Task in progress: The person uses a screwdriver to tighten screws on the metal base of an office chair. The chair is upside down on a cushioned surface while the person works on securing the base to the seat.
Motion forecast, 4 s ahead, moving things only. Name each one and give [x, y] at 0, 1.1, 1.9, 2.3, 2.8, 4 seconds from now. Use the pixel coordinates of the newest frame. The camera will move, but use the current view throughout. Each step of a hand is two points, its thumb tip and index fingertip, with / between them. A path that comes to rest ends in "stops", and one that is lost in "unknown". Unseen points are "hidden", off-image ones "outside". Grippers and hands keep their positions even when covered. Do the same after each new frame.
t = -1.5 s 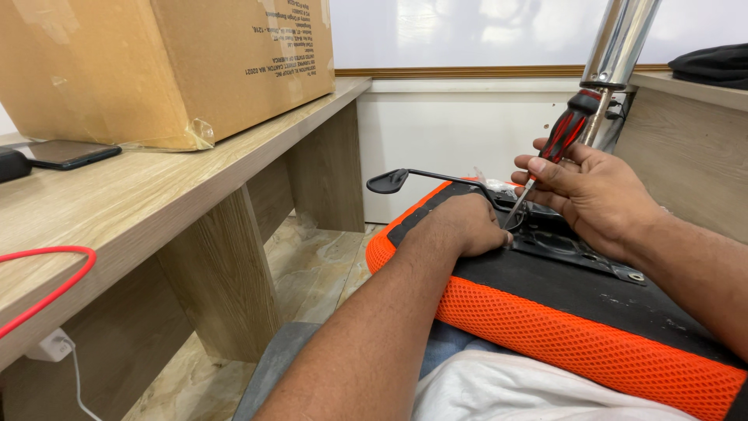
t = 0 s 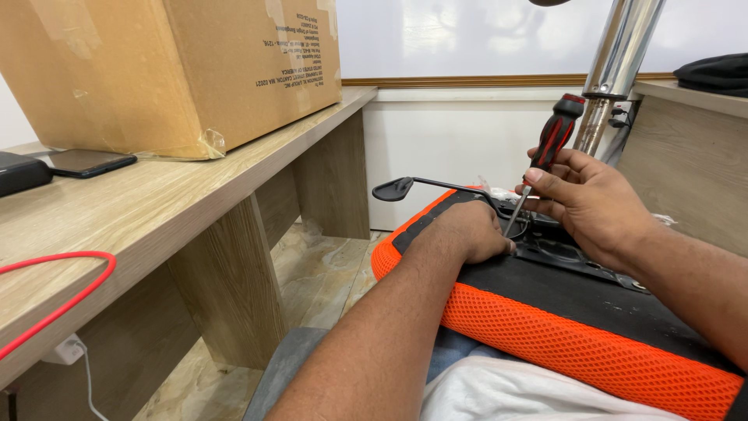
right hand: [535, 172]/[527, 161] [545, 173]/[540, 159] [545, 169]/[543, 155] [546, 172]/[544, 159] [548, 167]/[541, 153] [534, 173]/[537, 160]

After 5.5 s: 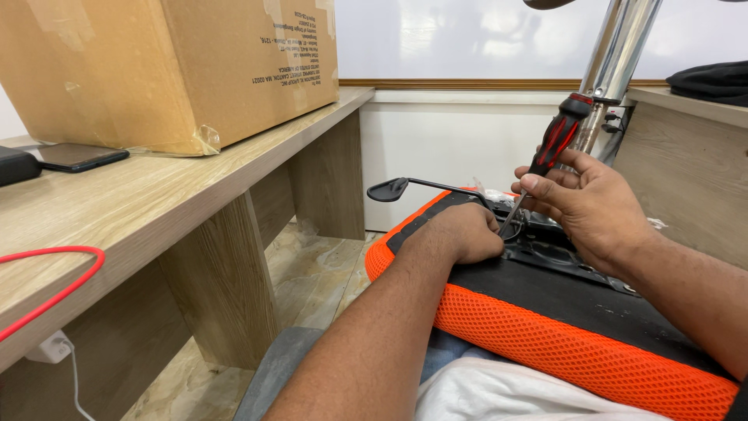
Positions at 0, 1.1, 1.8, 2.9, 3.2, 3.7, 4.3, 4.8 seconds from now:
right hand: [532, 178]/[539, 156] [540, 178]/[547, 160] [541, 178]/[545, 161] [540, 174]/[531, 164] [534, 176]/[524, 163] [537, 174]/[536, 161] stops

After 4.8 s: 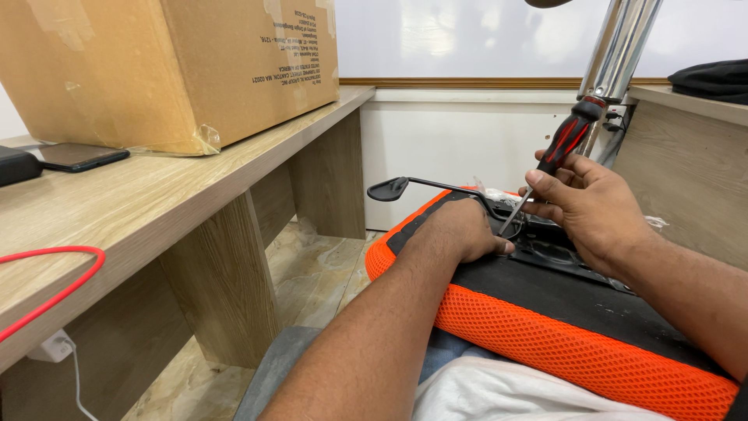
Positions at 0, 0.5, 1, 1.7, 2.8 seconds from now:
left hand: [510, 253]/[483, 238] [506, 252]/[487, 242] [509, 255]/[490, 247] [502, 255]/[491, 242] [485, 235]/[486, 242]

